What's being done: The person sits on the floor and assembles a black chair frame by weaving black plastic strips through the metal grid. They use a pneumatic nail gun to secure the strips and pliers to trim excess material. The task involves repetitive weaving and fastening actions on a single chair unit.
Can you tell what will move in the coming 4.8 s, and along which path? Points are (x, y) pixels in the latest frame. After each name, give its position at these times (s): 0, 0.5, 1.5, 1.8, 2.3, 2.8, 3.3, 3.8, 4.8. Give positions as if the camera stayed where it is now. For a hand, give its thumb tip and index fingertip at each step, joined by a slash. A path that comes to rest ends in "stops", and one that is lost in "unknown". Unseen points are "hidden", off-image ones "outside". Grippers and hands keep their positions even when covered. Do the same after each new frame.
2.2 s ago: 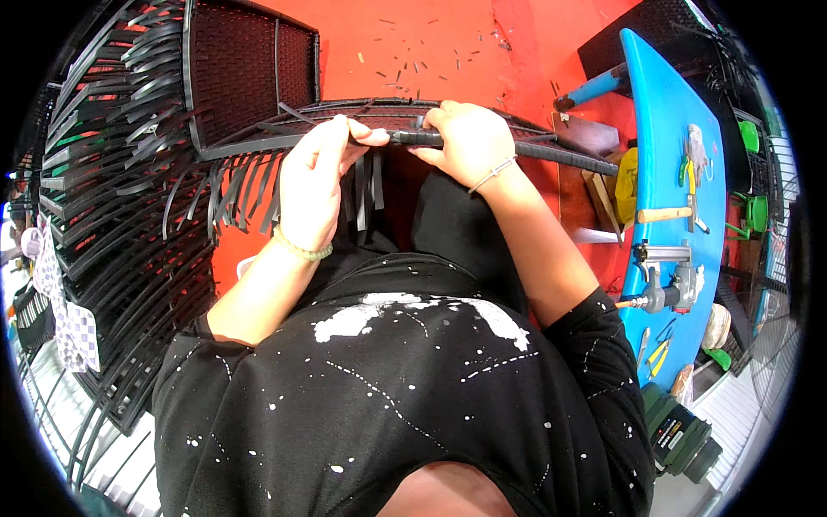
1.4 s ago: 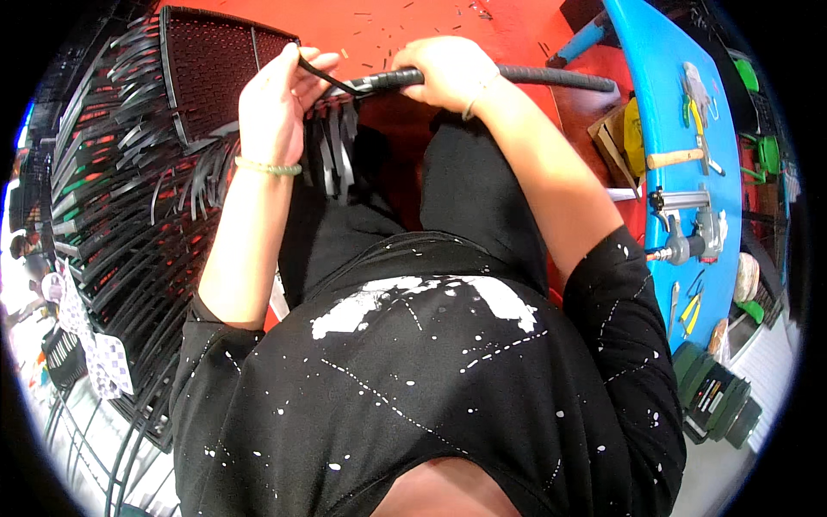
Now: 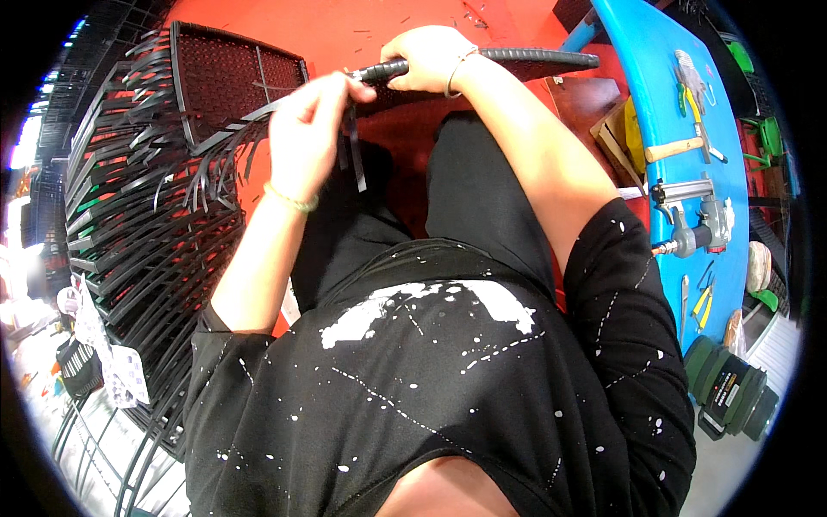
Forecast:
black woven chair frame: (362, 85) (345, 96) (321, 134) (315, 134) (309, 136) (312, 134) (311, 137) stops
left hand: (341, 82)/(358, 89) (363, 126)/(358, 109) (342, 161)/(342, 146) (344, 163)/(346, 147) (363, 170)/(347, 149) (356, 174)/(348, 154) (350, 174)/(344, 154) (353, 175)/(349, 169) (348, 178)/(339, 159)
right hand: (393, 83)/(397, 67) (397, 95)/(398, 81) (396, 129)/(386, 113) (387, 132)/(376, 117) (392, 148)/(377, 116) (394, 148)/(382, 119) (390, 148)/(383, 120) (383, 164)/(401, 164) (390, 167)/(400, 191)

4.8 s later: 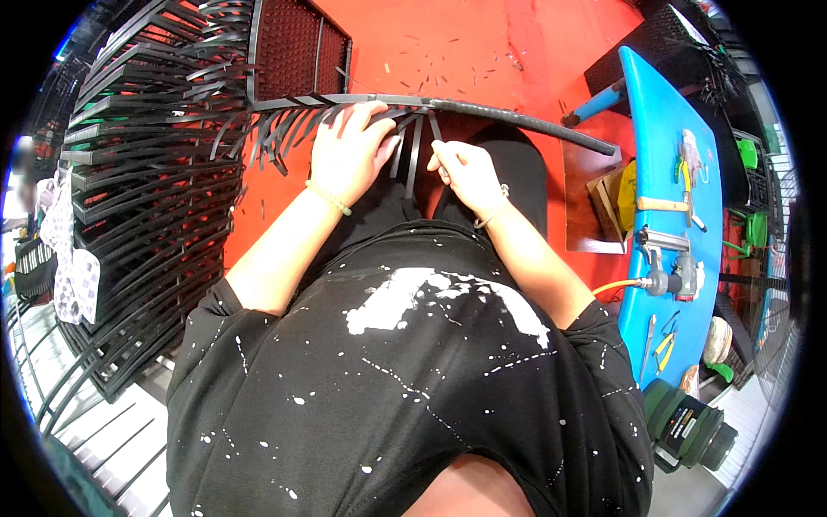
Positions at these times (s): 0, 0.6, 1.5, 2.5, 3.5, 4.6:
black woven chair frame: (377, 100) (386, 97) (403, 99) (382, 98) (376, 97) (425, 32)
left hand: (391, 142)/(391, 122) (399, 138)/(396, 133) (383, 128)/(385, 121) (409, 142)/(407, 131) (423, 164)/(422, 140) (437, 43)/(436, 36)
right hand: (431, 145)/(431, 170) (435, 134)/(430, 157) (443, 86)/(441, 107) (433, 148)/(436, 160) (441, 137)/(443, 125) (441, 2)/(456, 2)

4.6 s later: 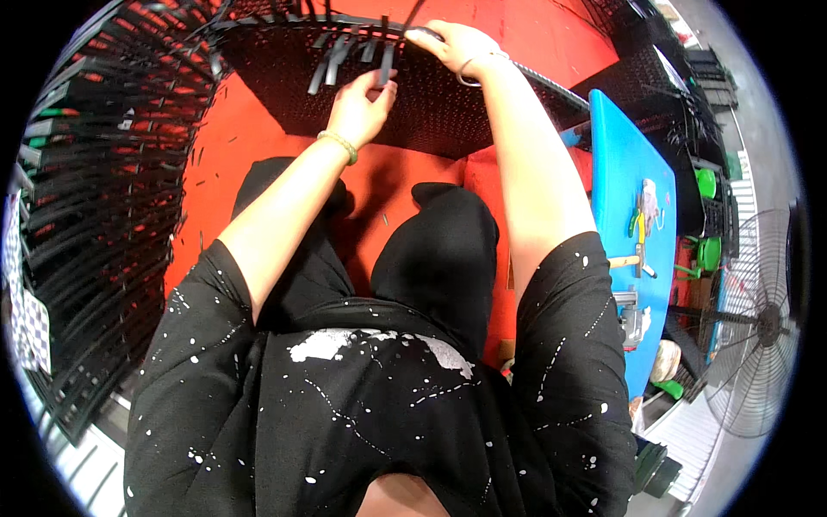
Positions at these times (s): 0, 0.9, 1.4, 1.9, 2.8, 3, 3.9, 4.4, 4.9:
black woven chair frame: (381, 71) (393, 82) (389, 88) (393, 90) (372, 84) (367, 83) (369, 84) (366, 79) (351, 102)
left hand: (393, 88)/(393, 77) (403, 85)/(394, 77) (396, 76)/(385, 84) (395, 79)/(390, 83) (416, 102)/(402, 88) (409, 96)/(399, 80) (396, 84)/(404, 84) (391, 91)/(396, 92) (427, 227)/(437, 213)
right hand: (406, 38)/(424, 36) (413, 86)/(399, 69) (414, 93)/(390, 70) (412, 94)/(396, 74) (411, 89)/(403, 71) (413, 86)/(406, 71) (411, 86)/(413, 72) (410, 86)/(412, 70) (400, 119)/(401, 93)

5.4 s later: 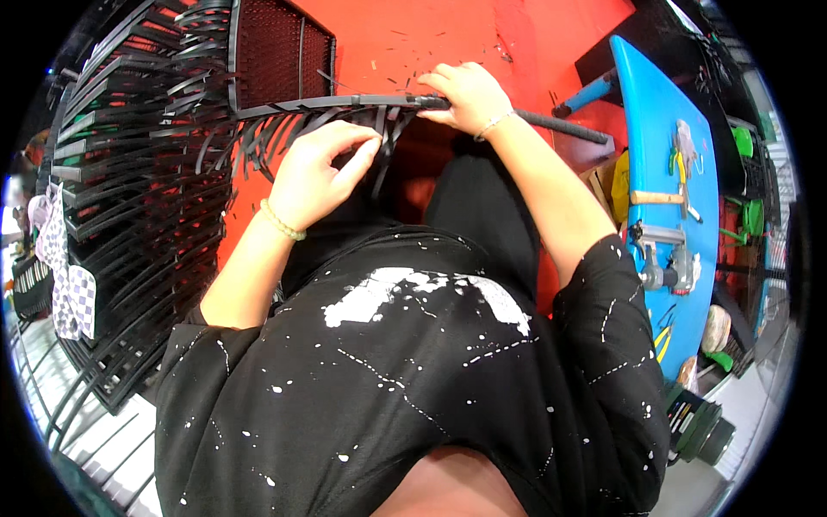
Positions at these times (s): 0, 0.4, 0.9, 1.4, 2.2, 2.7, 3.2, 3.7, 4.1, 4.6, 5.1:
black woven chair frame: (368, 101) (378, 102) (375, 100) (380, 100) (370, 102) (368, 94) (381, 88) (388, 84) (386, 84) (381, 84) (368, 80)
left hand: (369, 146)/(373, 136) (374, 151)/(378, 140) (349, 123)/(341, 109) (372, 158)/(380, 148) (390, 89)/(379, 83) (393, 106)/(382, 103) (398, 102)/(380, 108) (396, 96)/(377, 110) (395, 96)/(377, 109) (393, 98)/(377, 111) (396, 97)/(383, 107)
right hand: (423, 112)/(423, 80) (416, 112)/(425, 89) (378, 119)/(382, 136) (411, 122)/(403, 148) (421, 147)/(419, 121) (421, 146)/(416, 130) (418, 124)/(418, 125) (394, 117)/(394, 120) (390, 103)/(393, 117) (387, 129)/(391, 139) (411, 170)/(396, 142)

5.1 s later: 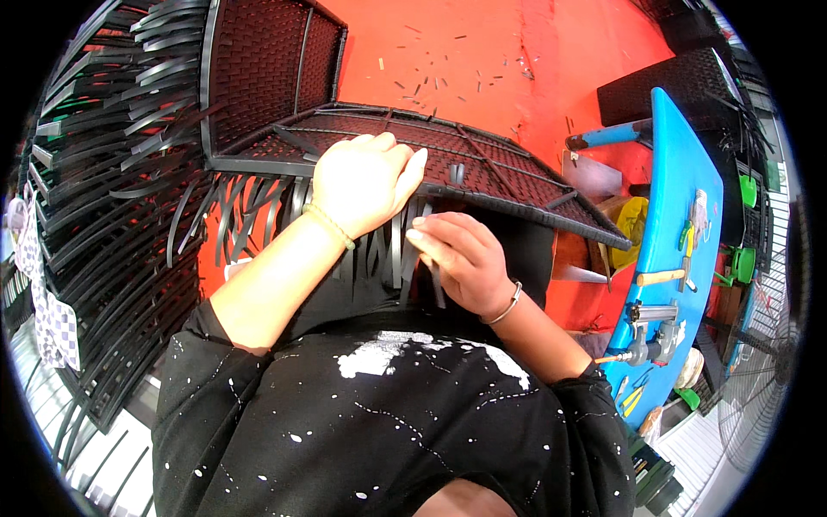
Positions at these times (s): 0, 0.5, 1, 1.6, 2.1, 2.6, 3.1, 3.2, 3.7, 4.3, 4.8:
black woven chair frame: (388, 134) (394, 136) (385, 145) (382, 175) (386, 173) (385, 173) (382, 170) (385, 169) (386, 169) (383, 176) (390, 183)
left hand: (418, 156)/(399, 164) (419, 156)/(396, 166) (416, 150)/(396, 159) (435, 202)/(414, 155) (435, 200)/(414, 156) (434, 195)/(411, 155) (432, 195)/(413, 154) (432, 196)/(414, 154) (429, 192)/(414, 146) (421, 206)/(423, 180) (425, 213)/(423, 208)
right hand: (426, 258)/(414, 231) (426, 178)/(430, 216) (441, 184)/(446, 230) (454, 122)/(459, 126) (469, 146)/(470, 118) (473, 139)/(461, 123) (448, 154)/(438, 150) (446, 160)/(434, 152) (440, 175)/(437, 153) (434, 193)/(433, 166) (442, 190)/(433, 158)

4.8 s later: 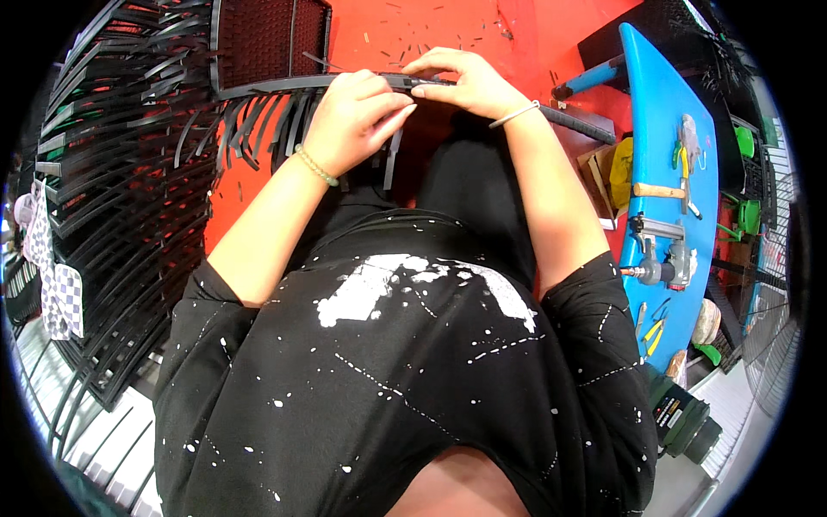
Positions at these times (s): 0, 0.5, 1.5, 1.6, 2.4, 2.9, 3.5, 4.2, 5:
black woven chair frame: (368, 80) (367, 79) (368, 79) (368, 79) (372, 76) (384, 73) (401, 55) (410, 52) (424, 51)
left hand: (404, 111)/(401, 105) (402, 111)/(407, 97) (408, 109)/(407, 96) (408, 109)/(407, 97) (404, 98)/(401, 90) (407, 64)/(403, 56) (444, 34)/(430, 47) (446, 39)/(407, 53) (430, 20)/(394, 27)
right hand: (419, 96)/(409, 74) (418, 92)/(416, 73) (416, 93)/(414, 71) (416, 93)/(415, 72) (419, 95)/(416, 77) (404, 95)/(420, 77) (431, 70)/(449, 58) (436, 71)/(452, 51) (671, 267)/(657, 267)

